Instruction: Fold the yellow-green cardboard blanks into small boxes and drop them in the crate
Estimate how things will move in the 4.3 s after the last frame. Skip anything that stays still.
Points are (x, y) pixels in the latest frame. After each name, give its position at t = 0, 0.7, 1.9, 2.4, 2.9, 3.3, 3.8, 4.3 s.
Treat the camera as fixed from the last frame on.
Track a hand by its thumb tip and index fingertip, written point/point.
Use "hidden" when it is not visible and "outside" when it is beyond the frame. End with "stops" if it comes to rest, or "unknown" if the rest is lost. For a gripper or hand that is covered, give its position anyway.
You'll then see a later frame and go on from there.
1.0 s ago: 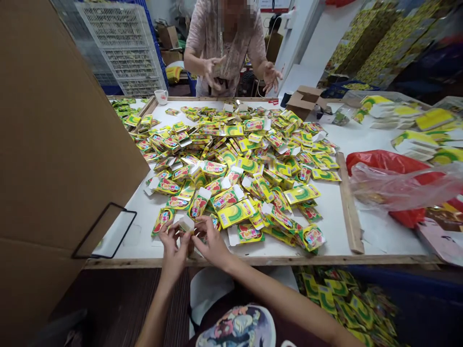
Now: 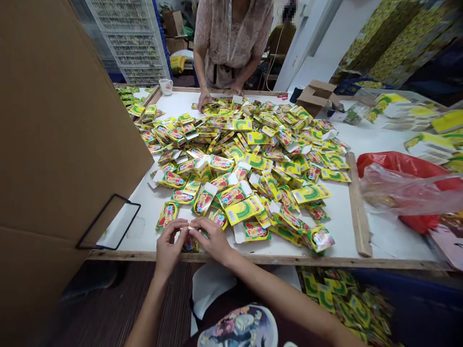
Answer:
yellow-green cardboard box: (218, 218) (218, 218) (216, 223) (212, 223) (236, 218) (254, 224) (243, 235) (247, 242)
left hand: (186, 229)/(188, 225) (186, 229)/(187, 225) (220, 230)/(212, 214) (216, 230)/(203, 215) (231, 228)/(228, 210) (235, 230)/(240, 214) (233, 237)/(229, 219) (239, 230)/(241, 226)

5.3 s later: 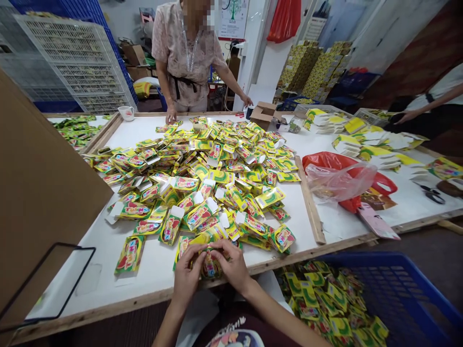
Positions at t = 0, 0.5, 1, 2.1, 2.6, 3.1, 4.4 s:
yellow-green cardboard box: (211, 265) (310, 262) hidden hidden hidden hidden hidden
yellow-green cardboard box: (182, 249) (182, 249) (186, 251) (185, 266) (186, 270) (187, 269) hidden
yellow-green cardboard box: (210, 235) (210, 235) (210, 235) (210, 235) (210, 235) (210, 235) (188, 251)
left hand: (206, 254)/(208, 249) (189, 254)/(191, 248) (190, 255)/(181, 241) (175, 273)/(171, 260) (180, 262)/(181, 254) (181, 255)/(183, 253) (198, 253)/(186, 236)
right hand: (212, 251)/(208, 248) (324, 249)/(318, 246) (341, 292)/(338, 288) (197, 265)/(197, 251) (195, 257)/(189, 251) (190, 252)/(187, 254) (243, 259)/(238, 254)

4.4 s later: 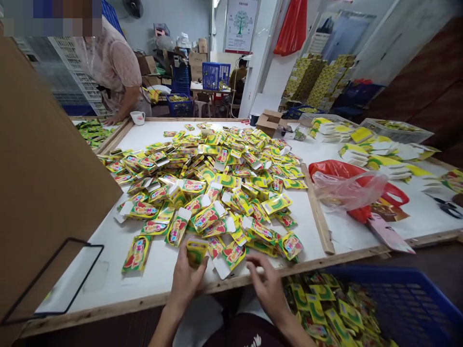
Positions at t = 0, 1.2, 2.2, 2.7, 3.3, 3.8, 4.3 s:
yellow-green cardboard box: (197, 252) (187, 270) (187, 269) (193, 267) hidden hidden hidden
yellow-green cardboard box: (178, 228) (178, 228) (178, 228) (178, 228) (184, 244) (184, 270) (186, 273)
left hand: (206, 255)/(194, 238) (184, 259)/(184, 255) (184, 256)/(186, 254) (184, 253)/(187, 243) (184, 245)/(175, 231) (181, 262)/(180, 258) (180, 261)/(183, 256)
right hand: (251, 263)/(246, 258) (196, 259)/(193, 262) (192, 252)/(190, 255) (201, 255)/(197, 255) (243, 260)/(238, 257) (191, 259)/(190, 253) (185, 259)/(184, 258)

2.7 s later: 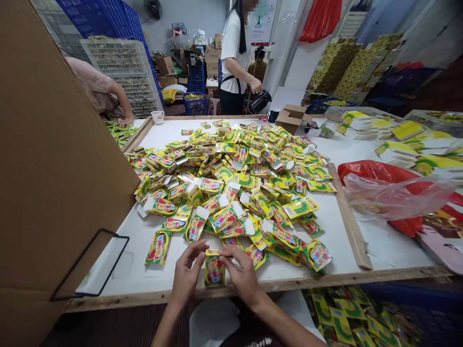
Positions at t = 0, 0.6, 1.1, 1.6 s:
yellow-green cardboard box: (196, 226) (203, 242) (203, 268) (204, 271)
left hand: (204, 251)/(205, 242) (203, 243)/(194, 229) (200, 260)/(199, 256) (200, 259)/(202, 254)
right hand: (221, 255)/(217, 255) (266, 266)/(260, 261) (210, 258)/(209, 252) (205, 258)/(203, 256)

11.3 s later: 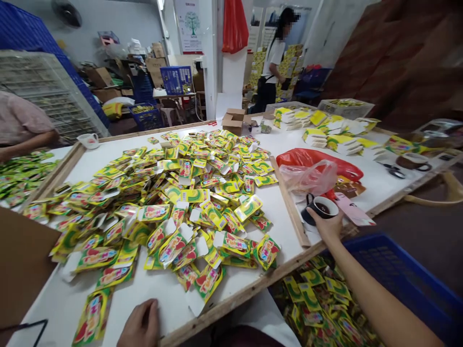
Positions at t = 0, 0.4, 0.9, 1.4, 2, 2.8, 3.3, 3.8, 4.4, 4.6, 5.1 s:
yellow-green cardboard box: (208, 282) (208, 282) (190, 292) (197, 299) (197, 300) (207, 296) hidden hidden hidden hidden hidden
yellow-green cardboard box: (174, 247) (174, 247) (174, 247) (174, 247) (174, 247) (174, 247) (173, 246) (198, 284) (209, 292) stops
left hand: (156, 307)/(156, 304) (198, 297)/(186, 283) (176, 290)/(166, 280) (187, 294)/(189, 285) (186, 289)/(189, 283) (188, 298)/(186, 279) (190, 263)/(192, 251) (199, 295)/(196, 281) (200, 288)/(205, 281) (199, 284)/(201, 272) (203, 280)/(205, 277)
right hand: (309, 209)/(335, 206) (239, 272)/(231, 267) (197, 290)/(197, 281) (196, 284)/(196, 289) (195, 282)/(192, 284) (205, 282)/(201, 282) (236, 292)/(235, 298) (205, 281)/(202, 278) (213, 279)/(210, 281) (215, 276)/(212, 270) (209, 276)/(208, 275)

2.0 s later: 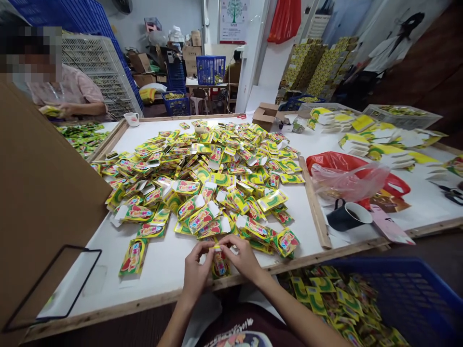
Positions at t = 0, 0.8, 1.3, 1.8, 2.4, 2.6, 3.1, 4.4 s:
yellow-green cardboard box: (202, 218) (202, 218) (201, 216) (223, 249) (231, 258) (233, 258) (232, 259) hidden
yellow-green cardboard box: hidden hidden (207, 242) (207, 242) (207, 242) (207, 242) (207, 242) (222, 254)
left hand: (214, 249)/(216, 246) (214, 257)/(213, 243) (216, 232)/(219, 223) (225, 256)/(224, 244) (226, 252)/(230, 248) (226, 248)/(227, 240) (230, 246)/(231, 244) (222, 258)/(216, 243)
right hand: (222, 245)/(219, 247) (232, 247)/(228, 247) (258, 262)/(257, 266) (232, 246)/(229, 244) (238, 248)/(234, 249) (240, 246)/(238, 240) (236, 243)/(233, 243) (230, 254)/(231, 248)

